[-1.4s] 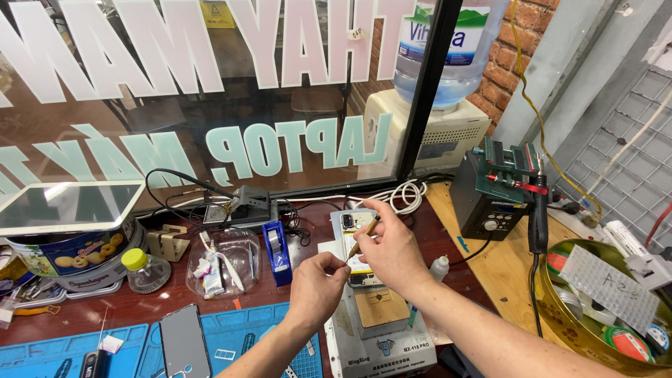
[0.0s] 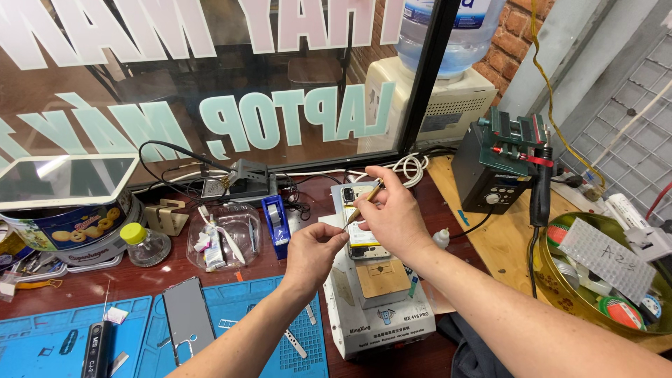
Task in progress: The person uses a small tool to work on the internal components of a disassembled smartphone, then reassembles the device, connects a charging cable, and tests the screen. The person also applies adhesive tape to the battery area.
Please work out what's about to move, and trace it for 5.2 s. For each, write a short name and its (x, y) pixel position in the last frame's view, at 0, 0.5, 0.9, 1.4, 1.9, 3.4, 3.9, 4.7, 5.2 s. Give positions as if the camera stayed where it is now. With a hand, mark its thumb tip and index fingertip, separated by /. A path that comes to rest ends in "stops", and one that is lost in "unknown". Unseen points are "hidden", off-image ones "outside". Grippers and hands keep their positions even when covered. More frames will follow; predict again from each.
brass precision screwdriver: (363, 203) (364, 204) (357, 202) (359, 205) (359, 205) (351, 213) (347, 213) (344, 221) (343, 218)
left hand: (346, 236)/(343, 240) (346, 236)/(344, 241) (348, 235)/(345, 238) (349, 239)/(345, 241) (331, 249)/(351, 236) (334, 267)/(353, 243) (356, 248)/(351, 242) (356, 255)/(349, 245) (360, 255)/(352, 246)
right hand: (360, 202)/(366, 172) (357, 202)/(363, 172) (356, 204)/(350, 169) (357, 209)/(349, 176) (358, 207)/(348, 177) (347, 215)/(334, 188) (346, 221)/(331, 195) (347, 223)/(330, 202) (345, 225)/(329, 201)

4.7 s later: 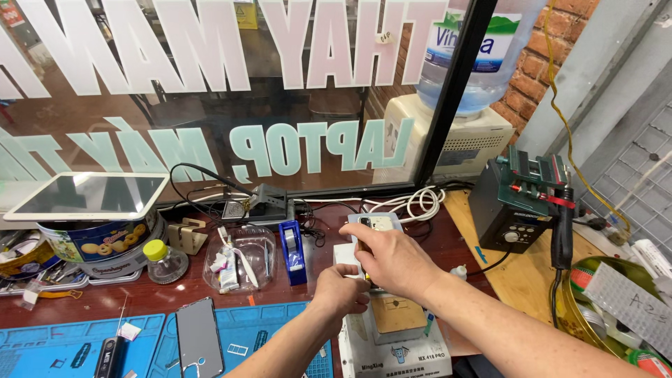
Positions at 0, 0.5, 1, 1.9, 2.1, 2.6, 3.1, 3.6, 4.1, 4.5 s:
brass precision screwdriver: (358, 250) (357, 247) (364, 242) (384, 250) (383, 248) (394, 241) (390, 239) (387, 236) (380, 228) (383, 233)
left hand: (367, 284)/(360, 273) (371, 285)/(364, 275) (366, 280)/(360, 273) (363, 279)/(361, 276) (362, 275)/(363, 274) (272, 309)/(273, 302) (279, 311)/(276, 311) (301, 273)/(297, 272) (341, 250)/(343, 249) (346, 253)/(346, 251)
right hand: (361, 252)/(345, 230) (359, 254)/(344, 229) (360, 248)/(352, 219) (380, 243)/(383, 218) (379, 241)/(383, 218) (391, 235)/(397, 211) (388, 231)/(393, 208) (385, 229)/(390, 204) (383, 217)/(391, 196) (385, 224)/(389, 201)

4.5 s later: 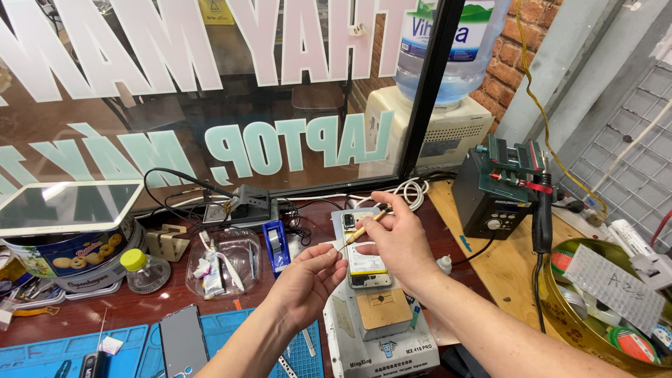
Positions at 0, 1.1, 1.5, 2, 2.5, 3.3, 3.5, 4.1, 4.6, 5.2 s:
brass precision screwdriver: (365, 228) (349, 241) (348, 244) (345, 251) (341, 253) (404, 242) (414, 251) (394, 237) stops
left hand: (330, 251)/(331, 248) (325, 301)/(345, 236) (327, 303)/(341, 240) (355, 280)/(346, 258) (355, 283)/(351, 271) (350, 275)/(347, 273) (351, 277)/(347, 274) (262, 284)/(263, 286) (265, 305)/(265, 304) (271, 309)/(267, 303)
right hand: (366, 219)/(370, 196) (346, 245)/(335, 220) (345, 248)/(332, 223) (342, 254)/(331, 231) (342, 254)/(327, 236) (404, 236)/(418, 213) (413, 243)/(427, 219) (392, 226)/(391, 228) (393, 228)/(401, 220) (391, 233)/(394, 227)

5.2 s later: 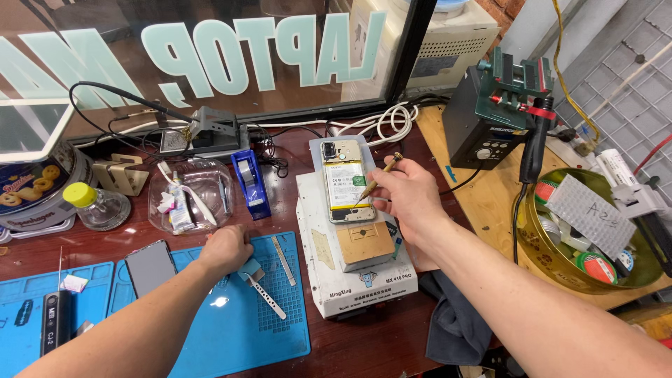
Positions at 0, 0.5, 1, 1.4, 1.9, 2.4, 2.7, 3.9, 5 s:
brass precision screwdriver: (378, 180) (376, 179) (390, 181) (394, 184) (383, 165) (392, 166) (391, 172) (365, 191) (362, 192)
left hand: (247, 248)/(243, 242) (244, 240)/(243, 239) (243, 238)/(235, 234) (270, 207)/(273, 202) (329, 191)/(336, 182) (337, 191)/(340, 183) (338, 195)/(340, 186) (333, 222)/(349, 179) (333, 215)/(346, 201)
right hand: (376, 170)/(380, 164) (376, 170)/(377, 165) (390, 173)/(392, 170) (391, 179)/(411, 164) (381, 161)/(405, 125) (391, 165)/(409, 128) (386, 171)/(403, 131) (358, 193)/(359, 162) (355, 189)/(356, 162)

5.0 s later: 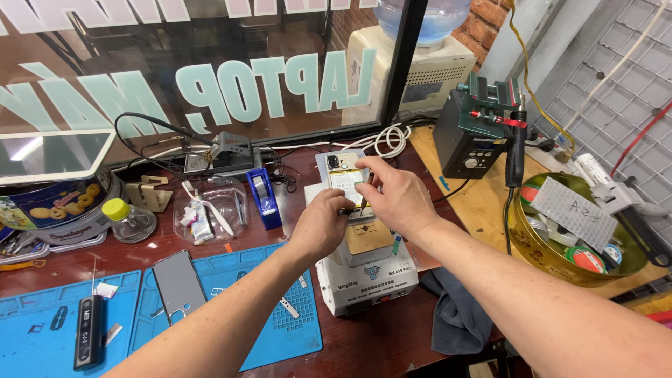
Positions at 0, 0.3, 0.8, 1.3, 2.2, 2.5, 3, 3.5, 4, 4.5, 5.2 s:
brass precision screwdriver: (368, 192) (370, 192) (369, 190) (362, 187) (381, 165) (382, 162) (366, 157) (365, 162) (363, 169) (363, 186) (363, 186)
left hand: (343, 216)/(354, 204) (346, 220)/(354, 210) (346, 226)/(354, 212) (337, 223)/(337, 210) (263, 241)/(264, 240) (265, 234)/(259, 237) (320, 193)/(321, 194) (325, 189)/(329, 187) (330, 197)/(330, 190) (328, 226)/(353, 190) (333, 232)/(350, 199)
right hand: (361, 189)/(361, 167) (366, 189)/(367, 167) (363, 191)/(362, 166) (358, 193)/(347, 163) (382, 171)/(390, 144) (381, 167)/(388, 141) (367, 159)/(377, 130) (362, 159)/(374, 131) (359, 166)/(366, 133) (359, 186)/(355, 154) (354, 193)/(357, 167)

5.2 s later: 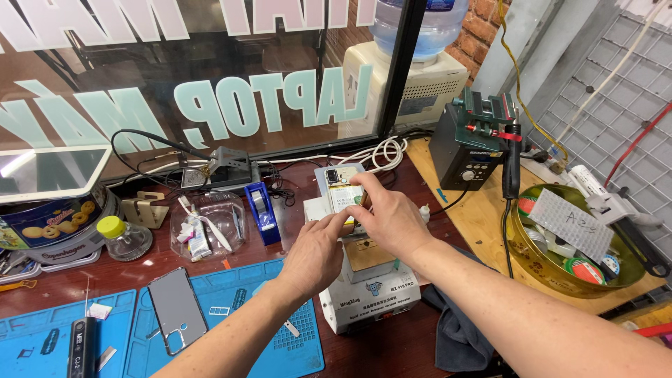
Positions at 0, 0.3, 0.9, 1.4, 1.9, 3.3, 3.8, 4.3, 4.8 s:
brass precision screwdriver: (364, 203) (361, 203) (364, 202) (361, 198) (358, 202) (245, 273) (245, 273) hidden hidden
left hand: (332, 247)/(349, 213) (334, 248)/(345, 211) (338, 244)/(339, 208) (338, 245)/(339, 209) (350, 247)/(345, 200) (328, 234)/(333, 210) (339, 181)/(359, 190) (327, 184)/(346, 179) (325, 182)/(344, 177)
right hand: (353, 207)/(356, 182) (348, 206)/(352, 189) (358, 209)/(355, 184) (352, 203)/(354, 184) (351, 201)/(351, 175) (339, 206)/(360, 181) (366, 194)/(349, 185) (372, 198)/(364, 171) (366, 201)/(364, 171)

